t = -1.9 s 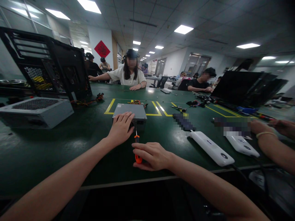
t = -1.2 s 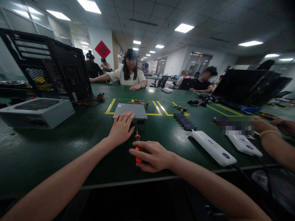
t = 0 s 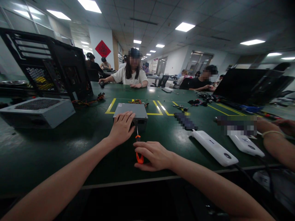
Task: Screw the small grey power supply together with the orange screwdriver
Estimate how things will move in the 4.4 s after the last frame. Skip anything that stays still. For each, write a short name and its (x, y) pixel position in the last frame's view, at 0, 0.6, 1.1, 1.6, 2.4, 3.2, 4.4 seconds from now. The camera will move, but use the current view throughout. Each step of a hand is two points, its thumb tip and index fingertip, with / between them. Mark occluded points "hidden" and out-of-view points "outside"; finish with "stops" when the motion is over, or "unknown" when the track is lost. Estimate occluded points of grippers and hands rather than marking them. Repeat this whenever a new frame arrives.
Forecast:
right hand: (136, 168)/(135, 152) (138, 164)/(134, 151) (139, 162)/(137, 150) (137, 166)/(138, 150) stops

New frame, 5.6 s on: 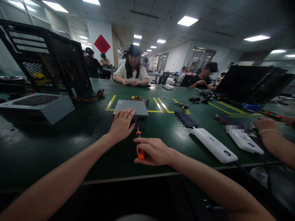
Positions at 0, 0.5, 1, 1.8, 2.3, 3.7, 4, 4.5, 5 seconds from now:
orange screwdriver: (139, 144) (140, 143) (139, 144) (141, 142) (143, 139) (140, 143) stops
right hand: (136, 164)/(137, 149) (137, 165)/(137, 147) (137, 163)/(135, 146) (138, 164)/(140, 147) (142, 152)/(138, 147) (137, 161)/(137, 147) stops

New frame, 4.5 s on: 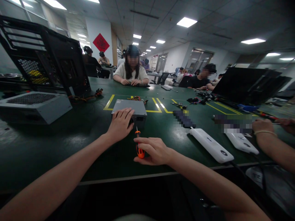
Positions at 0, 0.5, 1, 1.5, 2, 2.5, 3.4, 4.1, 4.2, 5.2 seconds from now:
right hand: (135, 162)/(138, 149) (136, 162)/(136, 147) (135, 163)/(135, 149) (136, 161)/(136, 147) (141, 155)/(136, 148) (139, 157)/(134, 147) (138, 160)/(134, 147) (136, 163)/(136, 149) stops

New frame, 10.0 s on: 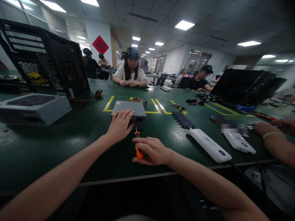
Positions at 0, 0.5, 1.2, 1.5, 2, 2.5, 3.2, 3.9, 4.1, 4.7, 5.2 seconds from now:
orange screwdriver: (138, 144) (139, 142) (138, 142) (138, 142) (140, 138) (135, 140) (136, 137) (135, 137) (135, 137) (134, 138) (134, 139)
left hand: (131, 123)/(134, 113) (132, 124)/(134, 113) (132, 124)/(134, 113) (132, 123)/(134, 113) (127, 119)/(132, 112) (127, 118)/(131, 111) (128, 120)/(131, 112) (128, 121)/(131, 111) (128, 121)/(131, 111) (128, 121)/(131, 111) (129, 119)/(130, 112)
right hand: (134, 163)/(135, 148) (137, 160)/(136, 144) (136, 160)/(134, 146) (138, 160)/(134, 144) (138, 152)/(140, 144) (132, 158)/(131, 145) (132, 155)/(133, 139) (134, 153)/(131, 138) (132, 155)/(132, 139) (132, 153)/(130, 139) (131, 155)/(129, 142)

